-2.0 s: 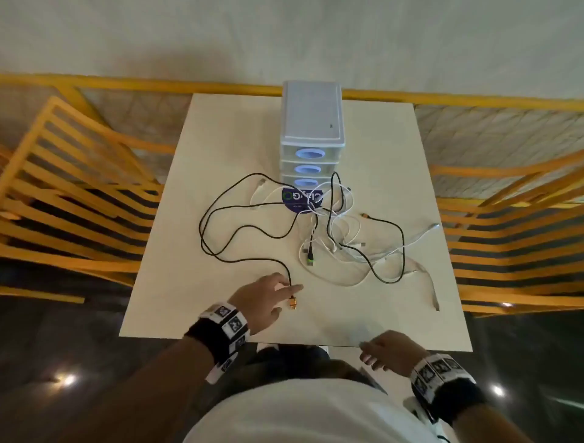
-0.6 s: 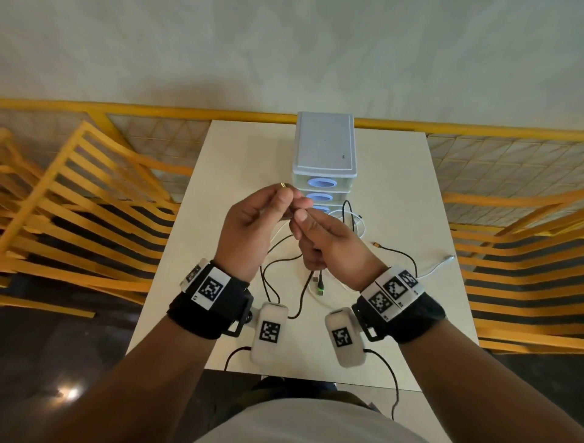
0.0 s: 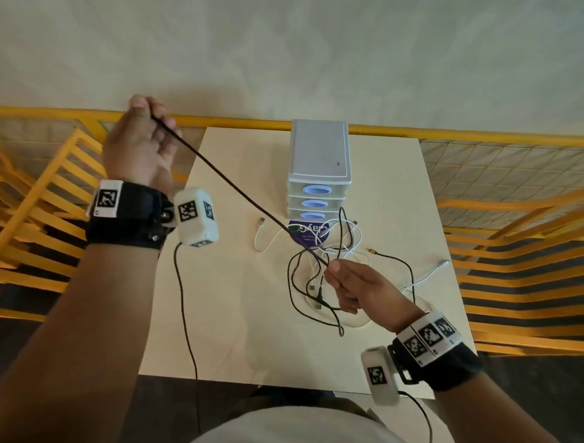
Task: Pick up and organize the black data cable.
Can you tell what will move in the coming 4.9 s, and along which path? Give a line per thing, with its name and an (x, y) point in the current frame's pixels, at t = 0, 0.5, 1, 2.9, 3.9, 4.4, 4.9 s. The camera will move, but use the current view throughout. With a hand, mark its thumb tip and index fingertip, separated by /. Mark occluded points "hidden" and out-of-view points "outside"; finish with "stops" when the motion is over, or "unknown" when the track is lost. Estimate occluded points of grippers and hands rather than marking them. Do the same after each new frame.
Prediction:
black cable with gold plugs: (269, 216) (257, 212) (317, 203) (322, 186) (317, 243) (339, 243) (308, 223)
black cable with green plugs: (319, 292) (319, 292) (319, 292) (319, 292) (327, 275) (305, 279) (305, 279)
right hand: (330, 260)/(340, 288) (360, 268)/(364, 295) (329, 285)/(336, 266) (427, 242)/(420, 270) (370, 237)/(356, 259) (344, 254)/(336, 278) (340, 255)/(341, 282)

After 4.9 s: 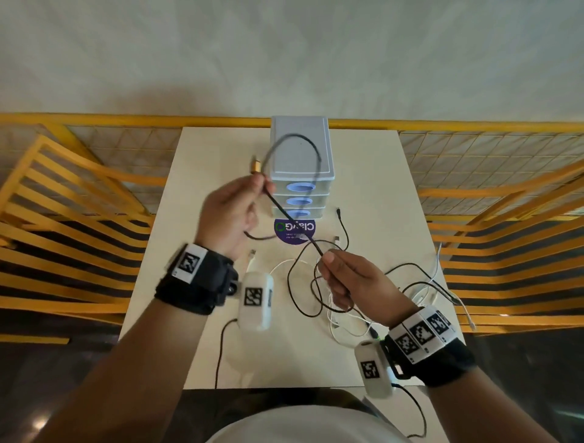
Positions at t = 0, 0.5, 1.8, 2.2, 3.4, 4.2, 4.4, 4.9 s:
black cable with gold plugs: (294, 222) (233, 169) (298, 214) (269, 206) (227, 113) (298, 205) (310, 214) (278, 241)
left hand: (259, 183)/(270, 185) (159, 105)/(175, 109) (280, 188)/(289, 195) (241, 159)/(252, 163) outside/(149, 23) (231, 148)/(242, 150) (221, 154)/(230, 154) (231, 165)/(237, 163)
right hand: (328, 253)/(330, 280) (344, 262)/(342, 286) (334, 249)/(325, 258) (339, 264)/(331, 276) (348, 275)/(342, 280) (376, 154)/(367, 195) (417, 153)/(408, 177) (382, 245)/(362, 253)

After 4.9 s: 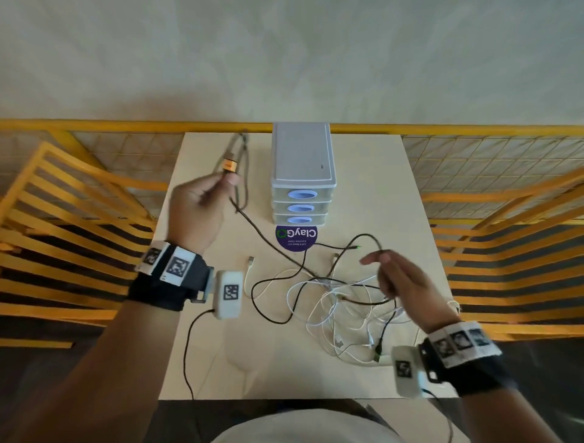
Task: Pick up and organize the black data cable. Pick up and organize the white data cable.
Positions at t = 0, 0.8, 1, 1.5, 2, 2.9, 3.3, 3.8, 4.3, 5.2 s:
black cable with gold plugs: (278, 251) (314, 280) (289, 260) (250, 240) (243, 327) (227, 337) (235, 325) (275, 337) (272, 303) (256, 273)
off-white USB cable: (274, 279) (274, 279) (274, 279) (274, 279) (274, 279) (212, 271) (159, 230) (247, 251) (246, 270) (232, 233)
left hand: (230, 175)/(236, 173) (301, 214)/(311, 208) (272, 182)/(284, 175) (41, 112)/(64, 118) (74, 131)/(94, 139) (184, 266)/(192, 262) (212, 239)/(222, 237) (273, 241)/(277, 237) (274, 244)/(285, 240) (185, 145)/(196, 148)
right hand: (384, 255)/(364, 263) (307, 227)/(300, 184) (288, 220)/(273, 245) (340, 277)/(354, 304) (346, 316)/(342, 309) (240, 258)/(251, 262) (240, 233)/(237, 240) (284, 237)/(281, 236) (282, 248)/(276, 245) (306, 269)/(300, 280)

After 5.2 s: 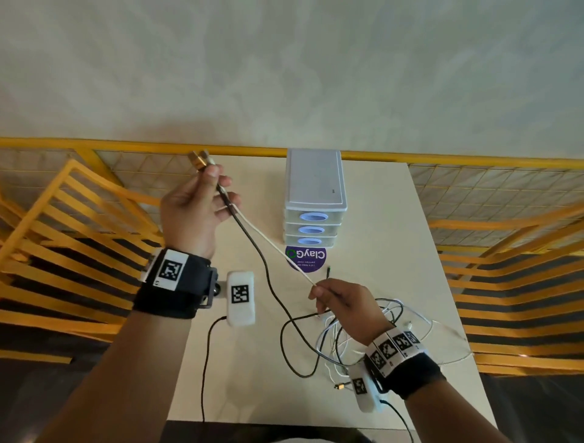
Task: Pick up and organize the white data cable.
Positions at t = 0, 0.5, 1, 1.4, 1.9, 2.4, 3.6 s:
black cable with gold plugs: (272, 290) (262, 238) (265, 303) (257, 323) (249, 339) (258, 337) (259, 305)
off-white USB cable: (278, 249) (266, 218) (250, 246) (276, 230) (249, 211) (289, 146) (230, 222)
left hand: (214, 169)/(223, 172) (144, 60)/(168, 68) (135, 74)/(167, 81) (222, 151)/(242, 151) (231, 217)/(244, 220) (216, 214)/(227, 215) (144, 118)/(163, 114)
right hand: (318, 290)/(312, 300) (327, 297)/(323, 303) (317, 310)/(312, 309) (278, 305)/(270, 307) (263, 240)/(250, 246) (309, 164)/(291, 157) (298, 319)/(295, 330)

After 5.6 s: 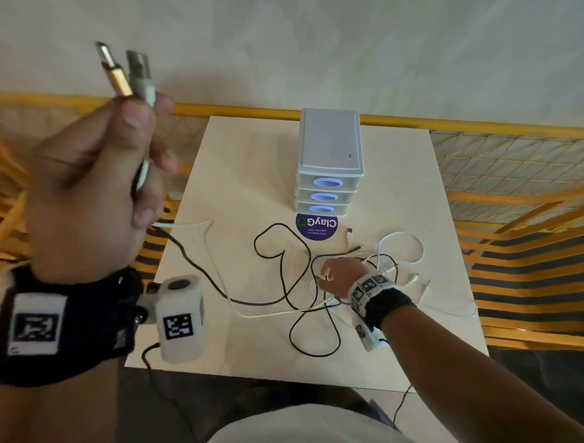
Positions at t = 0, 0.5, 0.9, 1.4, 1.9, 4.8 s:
black cable with gold plugs: hidden (273, 281) (274, 282) (270, 275) (273, 293) hidden
off-white USB cable: hidden (236, 293) (274, 310) (260, 295) (282, 306) hidden
white USB cable: (360, 254) (360, 254) (360, 254) (345, 250) (319, 230) hidden

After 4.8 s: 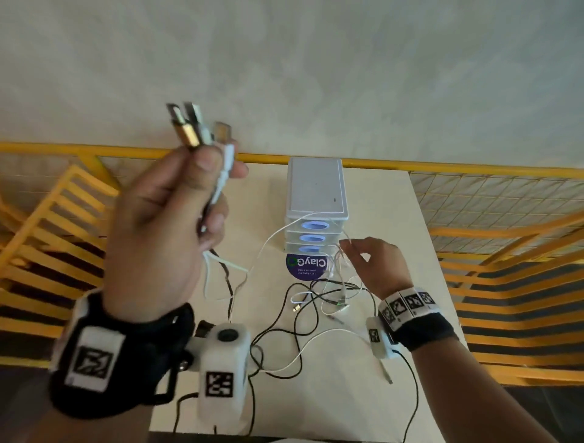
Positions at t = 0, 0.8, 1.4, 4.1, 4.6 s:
black cable with gold plugs: hidden (262, 355) (250, 341) (240, 255) (246, 256)
off-white USB cable: hidden (303, 356) (269, 347) (218, 245) (215, 238)
white USB cable: hidden (354, 138) (277, 283) (236, 257) (241, 255)

